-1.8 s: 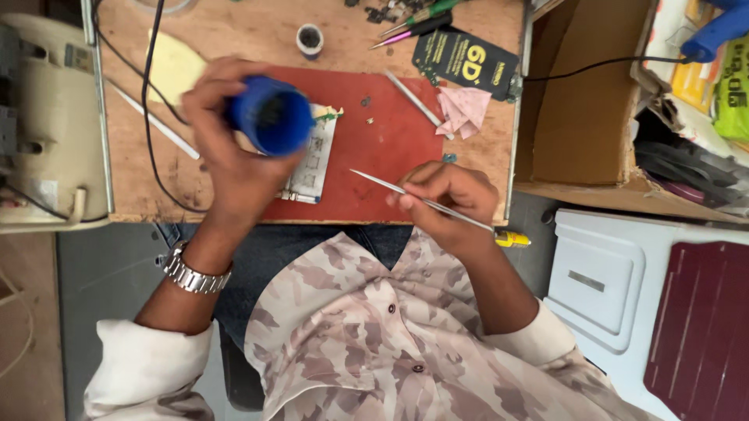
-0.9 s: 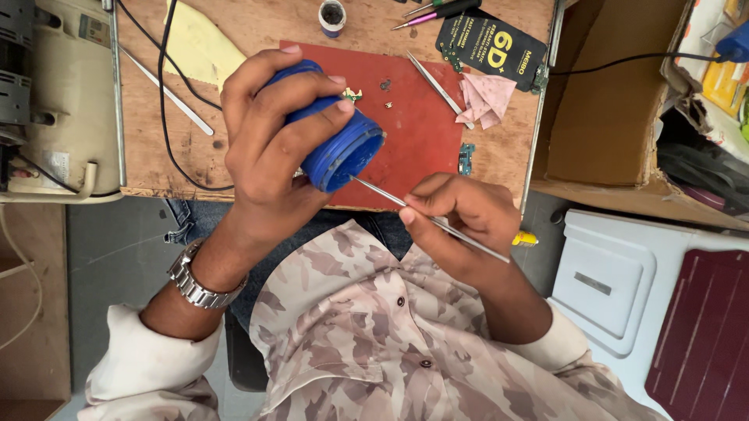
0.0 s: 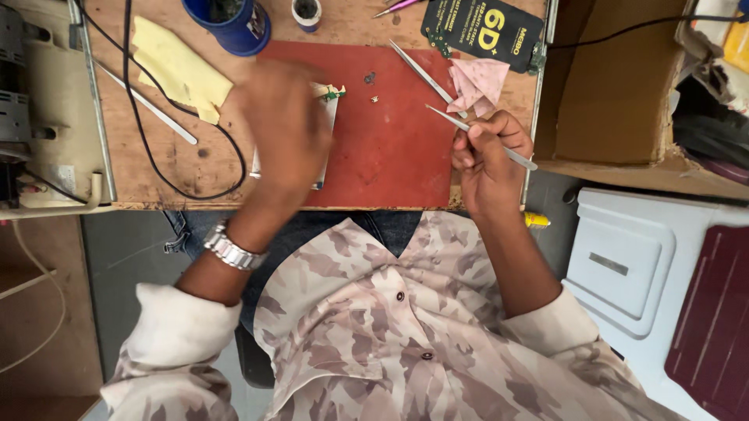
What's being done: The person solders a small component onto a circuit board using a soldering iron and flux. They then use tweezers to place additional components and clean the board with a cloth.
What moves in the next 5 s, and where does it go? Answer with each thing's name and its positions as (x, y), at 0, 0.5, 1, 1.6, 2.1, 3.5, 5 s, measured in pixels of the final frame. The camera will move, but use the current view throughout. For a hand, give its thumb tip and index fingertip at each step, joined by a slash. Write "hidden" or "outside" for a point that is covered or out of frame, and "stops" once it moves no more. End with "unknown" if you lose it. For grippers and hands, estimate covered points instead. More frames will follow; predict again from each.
steel tweezers: (482, 138) (477, 146) (420, 179) (403, 177) stops
tiny metal component: (374, 99) hidden hidden (365, 139) stops
left hand: (312, 96)/(294, 67) (374, 114)/(368, 116) (366, 151)/(367, 136) (365, 145)/(357, 136) (363, 145)/(360, 144) stops
right hand: (477, 128)/(485, 140) (470, 135)/(477, 146) (408, 172)/(419, 174) (392, 169)/(402, 172) stops

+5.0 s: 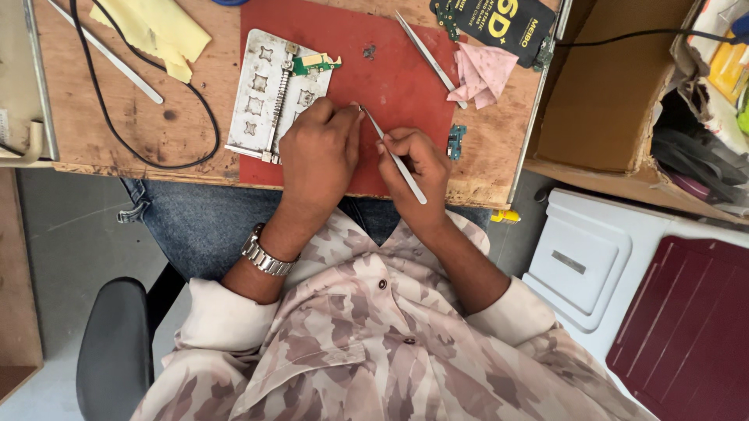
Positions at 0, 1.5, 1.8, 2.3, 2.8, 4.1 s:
steel tweezers: (394, 156) (333, 130) stops
tiny metal component: (359, 106) (310, 71) stops
left hand: (360, 116)/(355, 114) (293, 83)/(278, 60) stops
right hand: (384, 145)/(393, 151) (324, 121)/(327, 116) (323, 122)/(327, 120) (324, 123)/(327, 116) (328, 122)/(332, 113) (330, 128)/(331, 120)

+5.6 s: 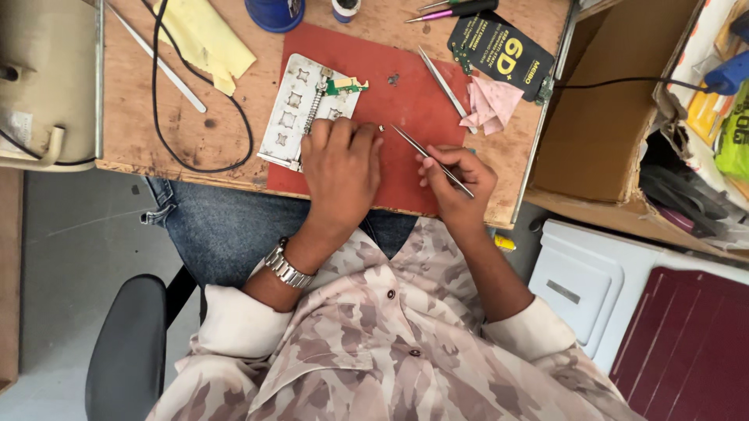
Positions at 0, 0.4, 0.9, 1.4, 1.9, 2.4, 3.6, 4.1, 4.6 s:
steel tweezers: (433, 161) (432, 162) (433, 160) (434, 160) (442, 145) (340, 21) (500, 54) (500, 54) hidden
tiny metal component: (382, 127) (386, 128) (389, 127) (389, 126) (398, 109) hidden hidden hidden hidden
right hand: (430, 161)/(430, 154) (429, 162)/(429, 156) (430, 160)/(428, 155) (431, 158)/(429, 154) (436, 145)/(434, 137) (338, 27)/(337, 7) (460, 91)/(474, 82) outside outside

